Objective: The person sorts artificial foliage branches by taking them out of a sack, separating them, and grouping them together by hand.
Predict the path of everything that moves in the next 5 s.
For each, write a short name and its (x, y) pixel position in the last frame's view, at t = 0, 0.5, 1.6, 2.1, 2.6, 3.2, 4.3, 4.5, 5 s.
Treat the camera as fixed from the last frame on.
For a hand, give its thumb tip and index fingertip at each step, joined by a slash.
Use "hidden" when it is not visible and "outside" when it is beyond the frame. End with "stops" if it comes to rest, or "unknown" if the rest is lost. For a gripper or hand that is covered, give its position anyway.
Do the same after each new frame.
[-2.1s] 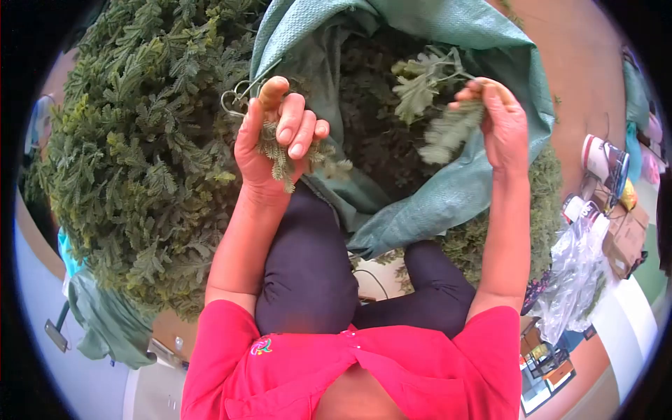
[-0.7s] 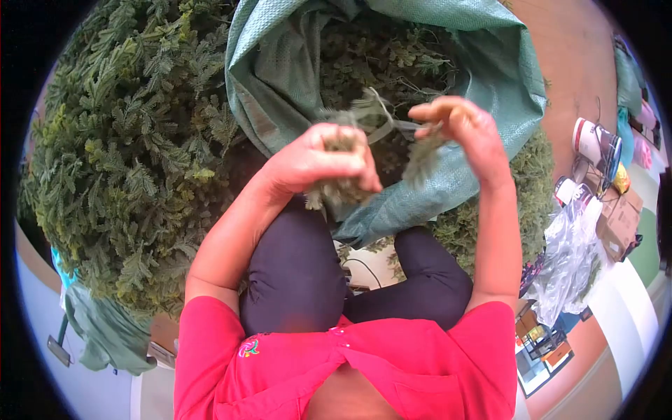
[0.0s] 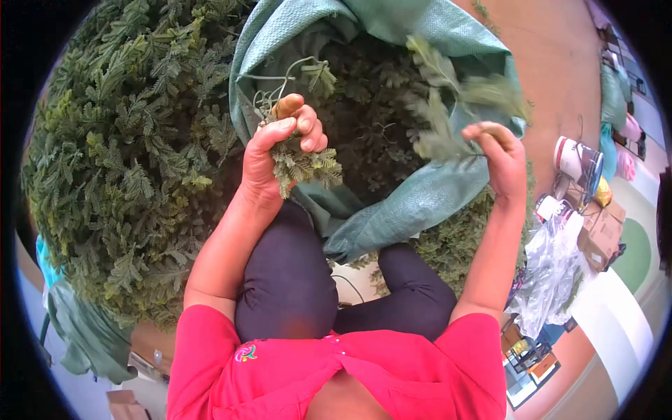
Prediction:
bunch of green foliage sprigs: (297, 145) (303, 147) (340, 165) (313, 132) (302, 140) (306, 143) (307, 126) (305, 122) (334, 132)
green foliage sprig: (457, 105) (457, 119) (372, 150) hidden hidden hidden hidden hidden hidden
green foliage sprig: hidden hidden hidden (415, 108) (467, 113) (447, 130) (481, 123) (490, 149) (468, 146)
left hand: (288, 124)/(299, 98) (303, 123)/(318, 102) (367, 194)/(366, 184) (334, 123)/(334, 132) (297, 107)/(318, 96) (315, 118)/(328, 104) (314, 100)/(313, 94) (312, 96)/(312, 78) (357, 145)/(378, 131)
right hand: (481, 134)/(475, 126) (484, 136)/(475, 130) (382, 139)/(380, 130) (436, 96)/(437, 92) (526, 115)/(502, 122) (501, 130)/(473, 133) (518, 152)/(507, 138) (540, 164)/(520, 150) (514, 169)/(483, 166)

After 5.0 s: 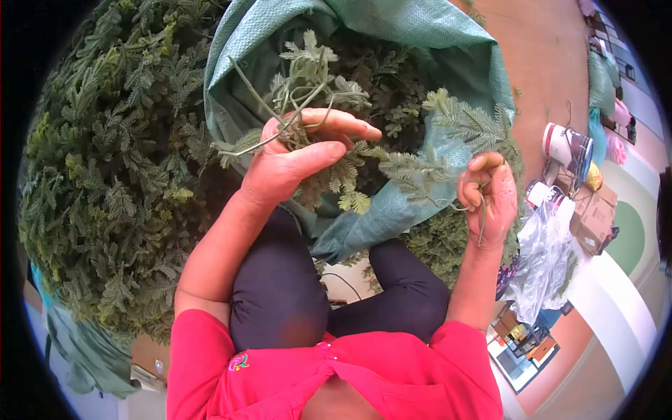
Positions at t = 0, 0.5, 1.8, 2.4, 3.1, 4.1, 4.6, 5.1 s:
bunch of green foliage sprigs: (313, 136) (371, 173) (533, 353) (463, 389) (450, 364) (455, 395) (492, 349) (455, 399)
green foliage sprig: (457, 142) (417, 130) (481, 353) (498, 380) hidden hidden hidden hidden
bunch of bare stems: hidden hidden hidden hidden (442, 383) (436, 408) hidden hidden
left hand: (338, 149)/(360, 132) (390, 212)/(399, 164) (532, 352)/(530, 341) (464, 396)/(498, 360) (465, 337)/(472, 335) (463, 383)/(466, 385) (492, 350)/(496, 346) (469, 397)/(475, 402)
right hand: (506, 165)/(473, 163) (458, 136)/(425, 138) (496, 347)/(488, 343) (504, 379)/(506, 374) (448, 406)/(447, 398) (438, 411)/(432, 405) (307, 382)/(315, 379) (347, 347)/(351, 342)

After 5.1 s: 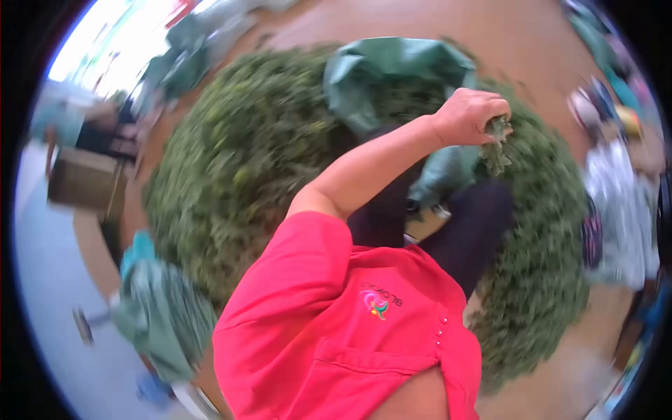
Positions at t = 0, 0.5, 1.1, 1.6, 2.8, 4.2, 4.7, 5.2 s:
green woven sack: (401, 103) (401, 103) (401, 103) (401, 103) (413, 127) (402, 105) stops
bunch of green foliage sprigs: hidden hidden hidden hidden hidden (402, 166) (404, 118) (410, 117)
left hand: (504, 132)/(500, 119) (179, 102)/(156, 81) (413, 110)/(413, 105) (398, 142)/(403, 136) (421, 129)/(424, 129) (393, 148)/(394, 148) (396, 121)/(400, 117) (396, 104)/(399, 104)
right hand: (449, 348)/(454, 345) (500, 159)/(499, 152) (423, 118)/(421, 118) (448, 147)/(454, 146) (499, 111)/(497, 115) (410, 171)/(411, 168) (421, 117)/(419, 120) (429, 107)/(428, 112)

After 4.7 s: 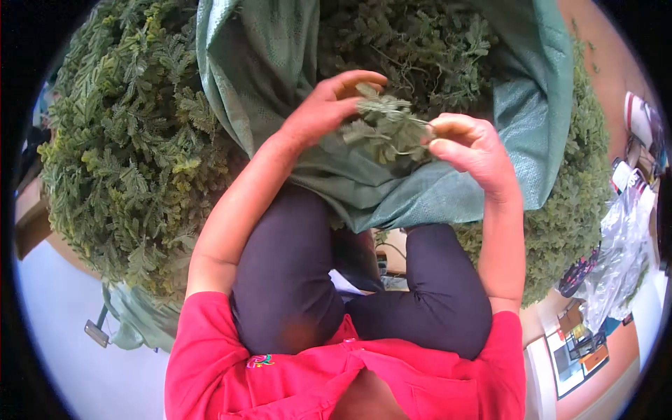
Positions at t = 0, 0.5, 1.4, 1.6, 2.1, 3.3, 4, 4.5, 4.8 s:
bunch of green foliage sprigs: (388, 126) (407, 120) (426, 89) (438, 83) (366, 88) (329, 78) (198, 374) outside outside
left hand: (371, 101)/(383, 81) (375, 72)/(384, 63) (403, 101)/(406, 92) (405, 96)/(399, 92) (354, 49)/(370, 65) (285, 38)/(309, 51) unknown
right hand: (434, 142)/(428, 141) (465, 109)/(457, 116) (475, 96)/(458, 100) (493, 91)/(480, 85) (441, 121)/(435, 114) (429, 77)/(424, 45) (592, 156)/(577, 136) unknown

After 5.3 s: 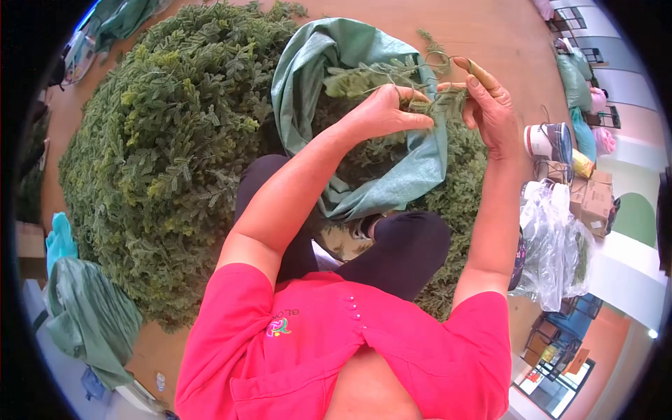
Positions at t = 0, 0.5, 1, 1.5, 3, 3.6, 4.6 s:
bunch of green foliage sprigs: (383, 89) (377, 90) (322, 71) (325, 68) (333, 57) (364, 77) (334, 62)
green foliage sprig: hidden hidden hidden (366, 97) (420, 83) (393, 67) hidden
left hand: (426, 123)/(427, 105) (391, 57)/(402, 64) (308, 32)/(323, 41) (334, 42)/(337, 41) (365, 43)/(371, 32) (396, 87)/(392, 68) (324, 32)/(336, 32)
right hand: (473, 76)/(455, 64) (391, 65)/(385, 65) (375, 111)/(372, 110) (366, 107)/(368, 108) (466, 54)/(456, 64) (418, 45)/(409, 53) (373, 94)/(370, 92)

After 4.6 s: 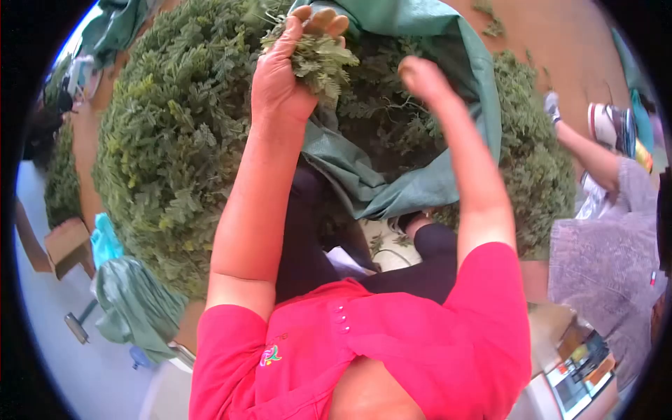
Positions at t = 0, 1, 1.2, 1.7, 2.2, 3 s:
bunch of green foliage sprigs: (313, 58) (271, 75) (283, 85) (317, 95) (358, 98) (361, 103)
green foliage sprig: (397, 71) (470, 131) (463, 140) (464, 155) (424, 127) (407, 114)
left hand: (285, 18)/(306, 12) (249, 34)/outside (292, 57)/(326, 0) (341, 86)/(388, 39) (398, 98)/(403, 66) (393, 106)/(394, 92)
right hand: (405, 71)/(401, 68) (545, 123)/(515, 114) (549, 137)/(513, 127) (522, 104)/(480, 87) (456, 50)/(416, 43) (396, 38)/(383, 38)

